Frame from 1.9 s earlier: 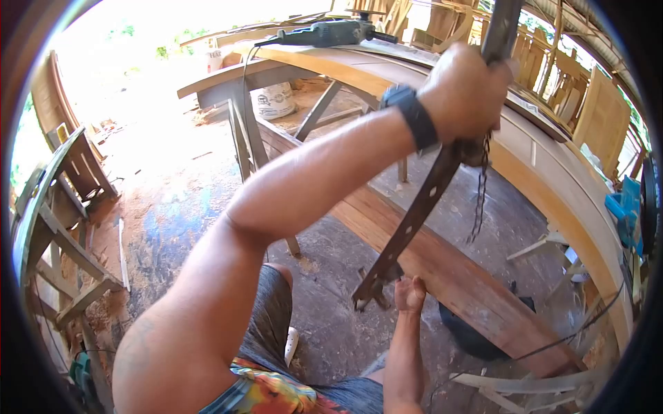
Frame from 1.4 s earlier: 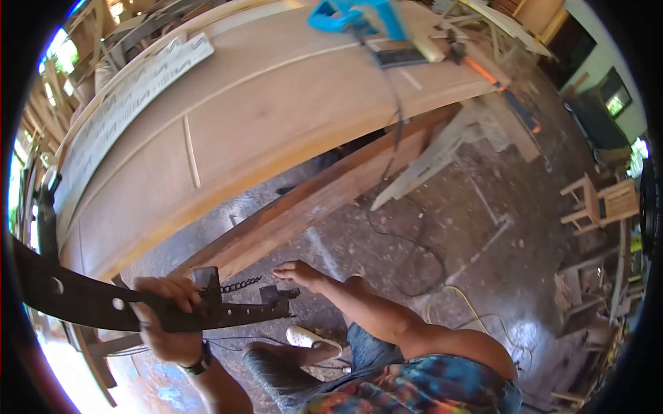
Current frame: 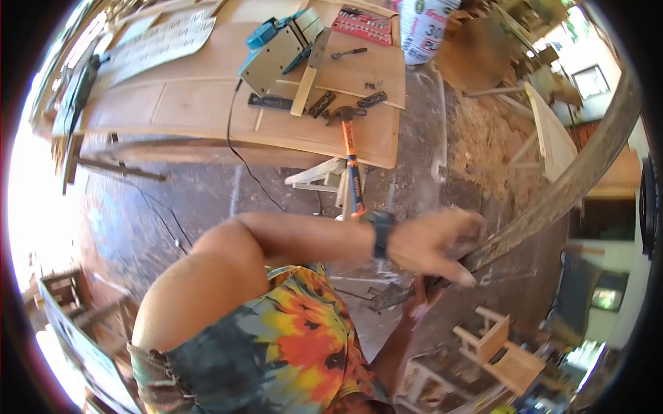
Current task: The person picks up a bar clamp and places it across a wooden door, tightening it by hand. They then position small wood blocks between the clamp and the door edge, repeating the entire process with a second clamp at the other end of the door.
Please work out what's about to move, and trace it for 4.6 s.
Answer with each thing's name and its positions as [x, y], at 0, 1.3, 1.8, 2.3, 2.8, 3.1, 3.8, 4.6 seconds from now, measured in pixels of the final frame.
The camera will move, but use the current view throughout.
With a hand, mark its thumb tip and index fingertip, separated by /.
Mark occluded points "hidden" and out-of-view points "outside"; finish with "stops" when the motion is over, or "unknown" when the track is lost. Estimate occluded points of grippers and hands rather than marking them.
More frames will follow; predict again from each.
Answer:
long metal bar clamp: [568, 188] [455, 162] [460, 174] [465, 186] [470, 198] [506, 174] [537, 187] [562, 189]
left hand: [467, 275]/[477, 226] [421, 268]/[408, 257] [415, 266]/[402, 264] [420, 264]/[407, 260] [429, 272]/[417, 271] [429, 267]/[428, 261] [540, 218]/[534, 215] [571, 208]/[567, 210]
right hand: [417, 275]/[433, 263] [449, 206]/[448, 203] [449, 220]/[448, 215] [456, 223]/[454, 219] [469, 234]/[470, 229] [517, 251]/[514, 246] [545, 233]/[540, 235] [559, 219]/[556, 218]

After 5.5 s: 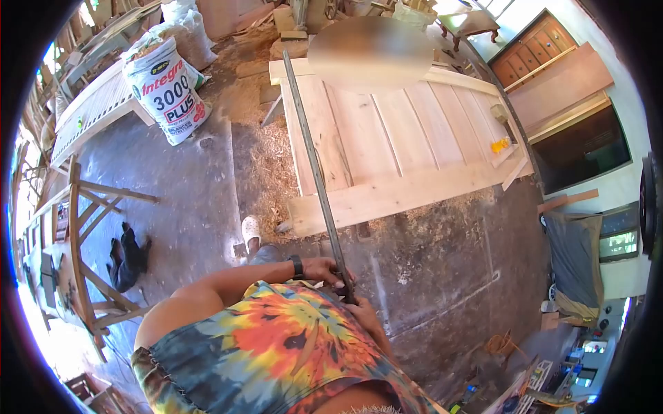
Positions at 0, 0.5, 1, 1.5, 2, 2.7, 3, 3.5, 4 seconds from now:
long metal bar clamp: [333, 234] [258, 183] [253, 159] [276, 155] [277, 153] [274, 113] [271, 96] [278, 94] [287, 110]
left hand: [342, 286]/[353, 281] [242, 184]/[246, 184] [243, 144]/[246, 167] [263, 133]/[261, 149] [268, 162]/[269, 160] [285, 110]/[282, 107] [284, 91]/[283, 91] [272, 82]/[277, 92] [272, 54]/[281, 54]
right hand: [342, 303]/[339, 299] [249, 211]/[253, 210] [247, 185]/[249, 188] [271, 176]/[272, 179] [273, 174]/[280, 183] [267, 121]/[273, 128] [269, 108]/[273, 113] [269, 107]/[272, 114] [285, 125]/[288, 129]

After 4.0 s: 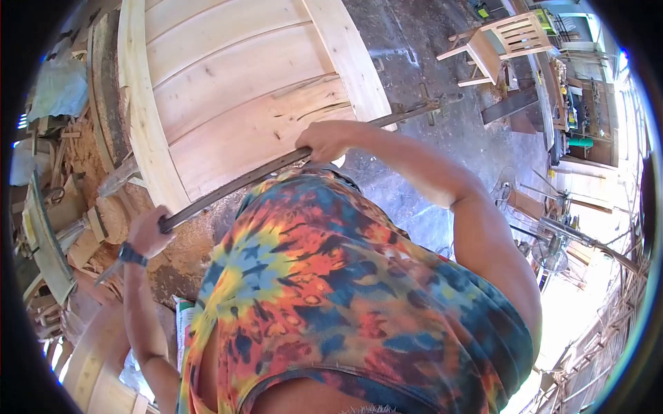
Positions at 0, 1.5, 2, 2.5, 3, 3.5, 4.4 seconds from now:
long metal bar clamp: [278, 165] [285, 134] [232, 161] [231, 158] [243, 150] [237, 145] [225, 163]
left hand: [173, 233]/[167, 218] [152, 224]/[148, 208] [159, 218]/[152, 197] [153, 209]/[151, 191] [129, 202]/[124, 190] [150, 230]/[151, 230] [150, 215]/[158, 215]
right hand: [314, 158]/[308, 154] [343, 114]/[338, 115] [334, 113]/[331, 115] stops

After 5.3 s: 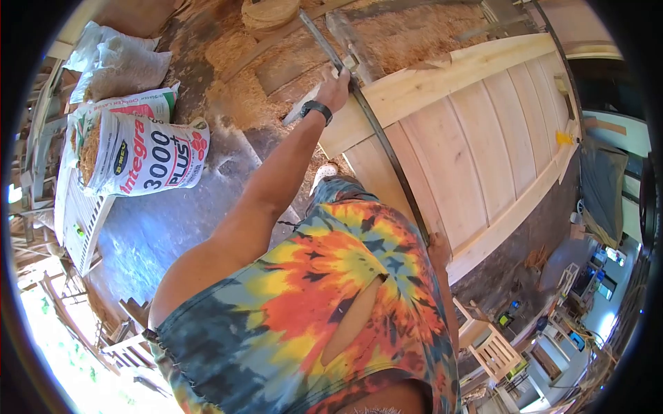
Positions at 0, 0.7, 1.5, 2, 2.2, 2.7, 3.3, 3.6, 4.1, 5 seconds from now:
long metal bar clamp: [399, 172] [400, 173] [435, 240] [449, 275] [459, 294] [462, 298] [440, 259] [429, 248] [427, 247] [423, 234]
left hand: [347, 73]/[330, 74] [354, 74]/[351, 77] [356, 53]/[349, 64] [444, 301]/[461, 296] [442, 289]/[454, 287] stops
right hand: [431, 247]/[430, 241] [425, 241]/[430, 239] [451, 321]/[449, 320] [458, 295]/[450, 293] [475, 310]/[466, 306] [480, 308]/[476, 305] [462, 322]/[454, 320] [464, 297]/[458, 292] [469, 304]/[464, 297] [448, 320]/[441, 313]

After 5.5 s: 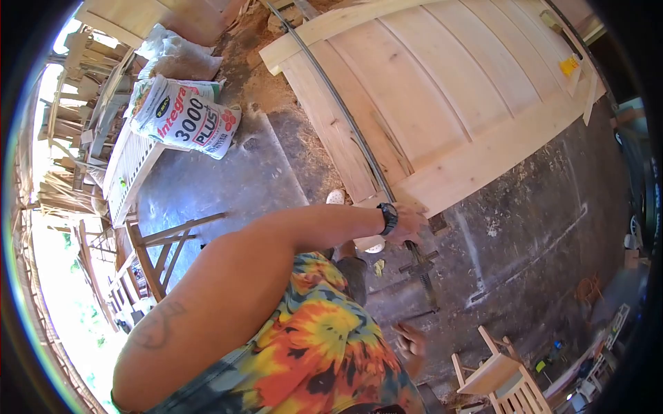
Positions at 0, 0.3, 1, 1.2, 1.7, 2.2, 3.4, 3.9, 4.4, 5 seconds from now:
long metal bar clamp: [371, 160] [377, 170] [385, 181] [377, 173] [371, 172] [352, 165] [342, 156] [319, 103] [308, 95] [295, 97]
left hand: [400, 246]/[416, 245] [400, 248]/[417, 245] [404, 246]/[419, 243] [402, 245]/[414, 242] [401, 244]/[416, 243] [400, 240]/[408, 239] [412, 249]/[413, 249] [409, 235]/[411, 235] [384, 191]/[385, 189] [369, 154]/[367, 145]
right hand: [407, 333]/[401, 322] [454, 303]/[453, 290] [466, 303]/[454, 297] [466, 339]/[448, 329] [446, 304]/[444, 289] [430, 323]/[426, 309] [412, 276]/[430, 263] [407, 265]/[419, 254] [412, 264]/[426, 264] [418, 262]/[431, 259]

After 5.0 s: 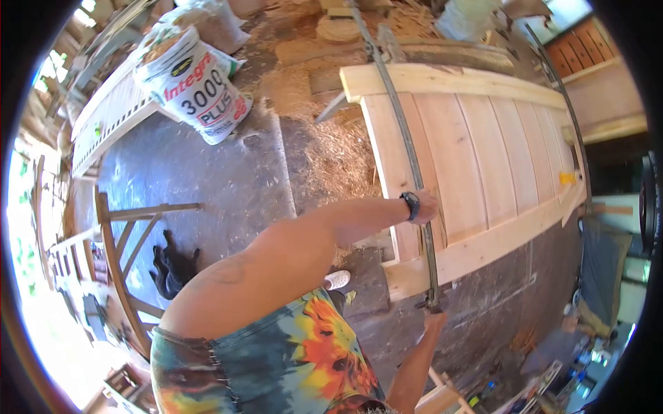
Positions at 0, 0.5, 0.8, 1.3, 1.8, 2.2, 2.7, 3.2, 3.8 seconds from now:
long metal bar clamp: [413, 166] [405, 195] [393, 227] [393, 227] [393, 227] hidden hidden hidden hidden
left hand: [425, 222]/[424, 214] [415, 243]/[423, 231] [296, 298]/[295, 292] [242, 325]/[243, 323] [230, 314]/[232, 313] [210, 306]/[211, 304] [269, 346]/[278, 346] [294, 360]/[300, 356] [266, 401]/[270, 399]
right hand: [424, 310]/[433, 309] [430, 307]/[438, 301] [438, 296]/[457, 285] outside unknown

